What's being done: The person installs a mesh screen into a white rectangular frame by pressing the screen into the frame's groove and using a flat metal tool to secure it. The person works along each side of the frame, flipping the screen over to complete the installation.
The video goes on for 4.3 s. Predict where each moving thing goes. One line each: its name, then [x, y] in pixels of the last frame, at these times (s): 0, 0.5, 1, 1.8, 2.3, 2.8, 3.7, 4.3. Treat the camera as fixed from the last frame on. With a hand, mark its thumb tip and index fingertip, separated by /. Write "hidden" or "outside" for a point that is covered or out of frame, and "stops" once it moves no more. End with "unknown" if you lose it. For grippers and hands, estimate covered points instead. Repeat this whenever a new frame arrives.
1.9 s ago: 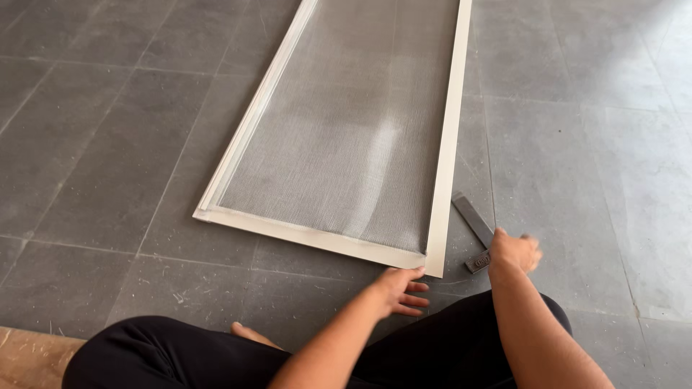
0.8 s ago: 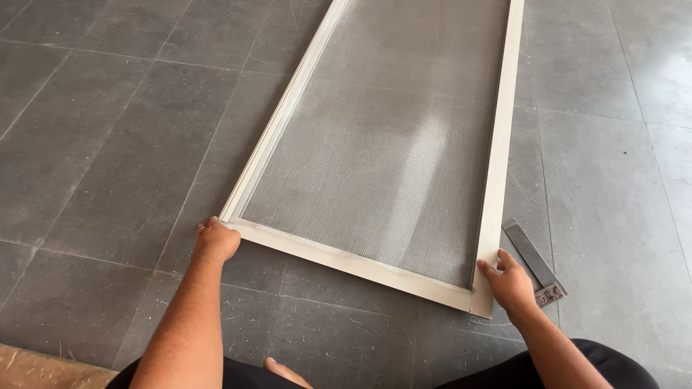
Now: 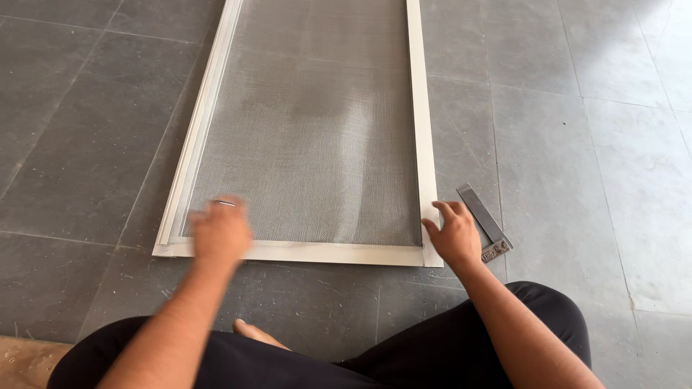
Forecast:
white rectangular frame: [310, 119] [323, 128] stops
gray mesh screen: [310, 119] [329, 121] [329, 121] [325, 128] [324, 125] [328, 126] stops
left hand: [238, 225]/[237, 204] [331, 270]/[345, 249] [359, 263]/[358, 242] [419, 269]/[419, 259] [419, 253]/[416, 249] [406, 263]/[402, 251] [396, 260]/[391, 254] [378, 246]/[374, 248]
right hand: [426, 221]/[439, 204] [404, 278]/[399, 254] [411, 275]/[404, 256] [434, 273]/[431, 265] [435, 257]/[429, 255] [428, 262]/[427, 254] [408, 257]/[410, 253] [389, 250]/[392, 249]

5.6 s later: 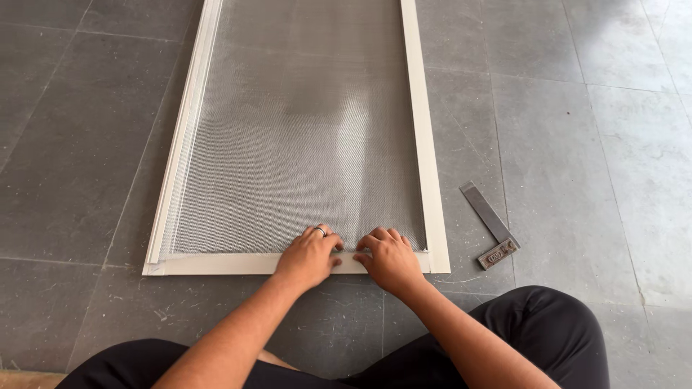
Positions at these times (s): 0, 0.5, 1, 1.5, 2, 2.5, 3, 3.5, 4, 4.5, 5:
gray mesh screen: [305, 121] [306, 125] [303, 129] [300, 133] [300, 129] [292, 127] [294, 127] [288, 127] [295, 129] [293, 126] [291, 126]
left hand: [339, 261]/[337, 248] [329, 248]/[324, 249] [304, 263]/[299, 252] [305, 257]/[298, 256] [280, 259]/[274, 251] [268, 266]/[267, 252] [249, 250]/[248, 248] [218, 272]/[223, 257] [224, 252]/[222, 252] [194, 273]/[195, 257] [198, 250]/[200, 250]
right hand: [358, 256]/[362, 249] [339, 249]/[343, 246] [320, 263]/[324, 255] [312, 254]/[321, 253] [290, 260]/[295, 254] [279, 258]/[287, 251] [262, 258]/[269, 253] [243, 273]/[248, 260] [239, 257]/[251, 254] [220, 274]/[228, 262] [210, 252]/[223, 250]

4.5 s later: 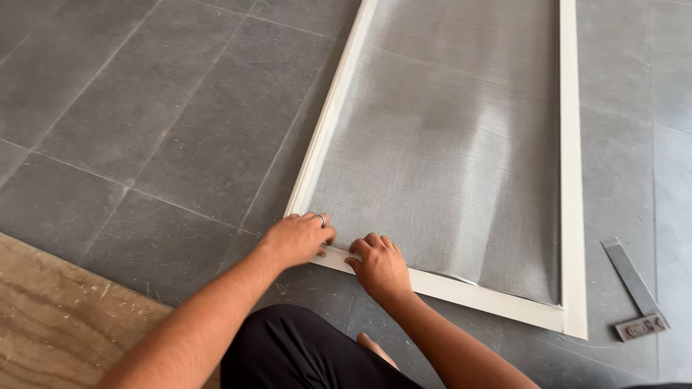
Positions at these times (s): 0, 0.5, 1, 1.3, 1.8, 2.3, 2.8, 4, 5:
white rectangular frame: [449, 135] [449, 135] [449, 135] [449, 135] [449, 135] [449, 135] [449, 135] [448, 116] [468, 108]
gray mesh screen: [449, 135] [444, 134] [439, 138] [444, 136] [438, 136] [441, 140] [442, 139] [444, 113] [474, 107]
left hand: [326, 256]/[328, 241] [330, 235]/[329, 236] [291, 234]/[302, 230] [297, 229]/[299, 230] [274, 239]/[279, 227] [279, 242]/[278, 233] [287, 239]/[288, 227] [301, 209]/[306, 220] [349, 173]/[344, 174]
right hand: [347, 262]/[353, 253] [341, 239]/[349, 240] [314, 249]/[320, 241] [315, 240]/[322, 240] [299, 245]/[305, 236] [298, 239]/[305, 237] [301, 236]/[307, 234] [311, 236]/[316, 230] [368, 247]/[375, 240]

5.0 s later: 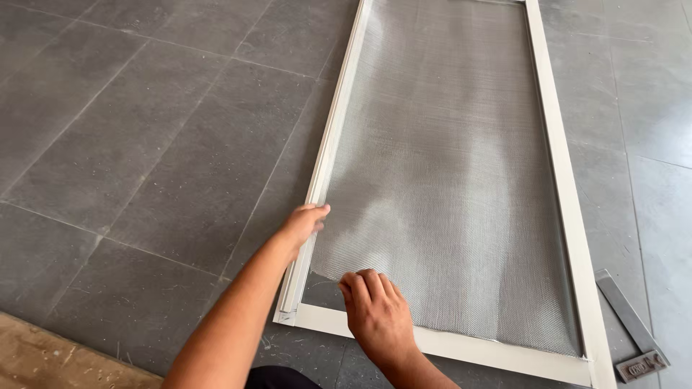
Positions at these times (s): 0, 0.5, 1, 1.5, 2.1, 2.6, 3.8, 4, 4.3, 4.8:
white rectangular frame: [443, 146] [459, 147] [461, 152] [457, 153] [438, 176] [434, 182] [486, 196] [510, 200] [551, 209] [551, 209]
gray mesh screen: [443, 146] [464, 147] [467, 149] [466, 145] [435, 174] [431, 180] [494, 196] [517, 201] [553, 209] [553, 209]
metal try square: [630, 322] [630, 322] [630, 322] [630, 322] [630, 322] [630, 322] [630, 322] [630, 322] [686, 316] [681, 302]
left hand: [327, 210]/[323, 210] [340, 210]/[339, 184] [352, 214]/[342, 187] [330, 214]/[329, 201] [296, 317]/[301, 296] [297, 307]/[297, 302] [424, 348]/[445, 324] [414, 344]/[430, 314] [537, 363]/[522, 342] [559, 360]/[540, 351]
right hand: [340, 286]/[347, 279] [346, 293]/[353, 288] [351, 307]/[358, 302] [339, 317]/[345, 312] [319, 311]/[319, 304] [313, 312]/[314, 306] [552, 319]/[588, 316] [552, 328]/[574, 325] [647, 334]/outside [660, 328]/[669, 335]

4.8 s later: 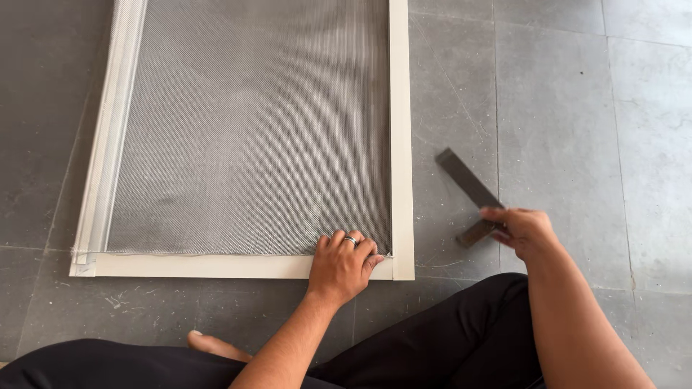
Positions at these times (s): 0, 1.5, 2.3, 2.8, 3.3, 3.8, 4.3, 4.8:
metal try square: [476, 192] [386, 219] [362, 232] [372, 222] [363, 216] [346, 230] [324, 216] [379, 233]
left hand: [381, 258]/[368, 252] [374, 264]/[369, 250] [366, 252]/[361, 237] [340, 247]/[341, 235] [315, 239]/[313, 223] [306, 227]/[305, 221] [301, 228]/[297, 216] [299, 228]/[295, 213]
right hand: [487, 208]/[495, 212] [382, 199]/[386, 194] [368, 241]/[381, 227] [360, 211]/[374, 199] [359, 196]/[376, 189] [331, 223]/[350, 205] [309, 209]/[325, 196] [370, 227]/[386, 209]

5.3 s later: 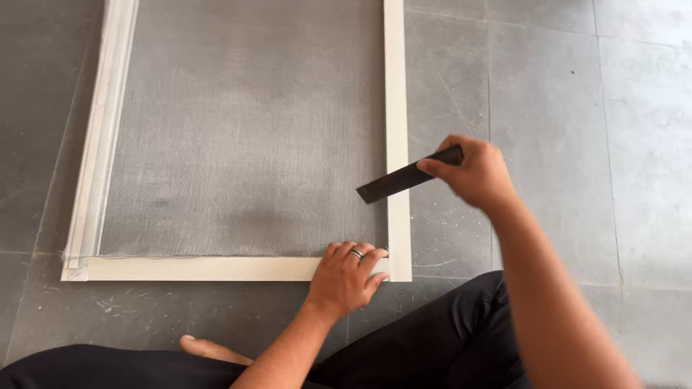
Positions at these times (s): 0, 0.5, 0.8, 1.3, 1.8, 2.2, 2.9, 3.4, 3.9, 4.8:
white rectangular frame: [249, 124] [249, 124] [249, 124] [303, 138] [312, 138] [306, 140] [275, 148] [265, 124] stops
gray mesh screen: [251, 124] [251, 124] [251, 124] [306, 138] [313, 139] [308, 140] [277, 148] [265, 124] stops
metal try square: [409, 177] [423, 175] [421, 176] [422, 179] [420, 180] [418, 178] [405, 175] [322, 212] [285, 228] [331, 218]
left hand: [387, 279]/[384, 252] [388, 289]/[391, 257] [387, 289]/[392, 259] [387, 289]/[387, 254] [400, 291]/[399, 259] [395, 288]/[394, 259] [387, 290]/[390, 248] [279, 281]/[272, 247] [279, 282]/[268, 246] [169, 219]/[106, 258]
right hand: [424, 166]/[440, 165] [437, 167]/[449, 176] [436, 167]/[448, 177] [435, 173]/[446, 181] [434, 173]/[445, 182] [433, 173]/[444, 183] [421, 168]/[430, 176] [326, 196]/[342, 189] [270, 217]/[282, 196] [330, 211]/[341, 204]

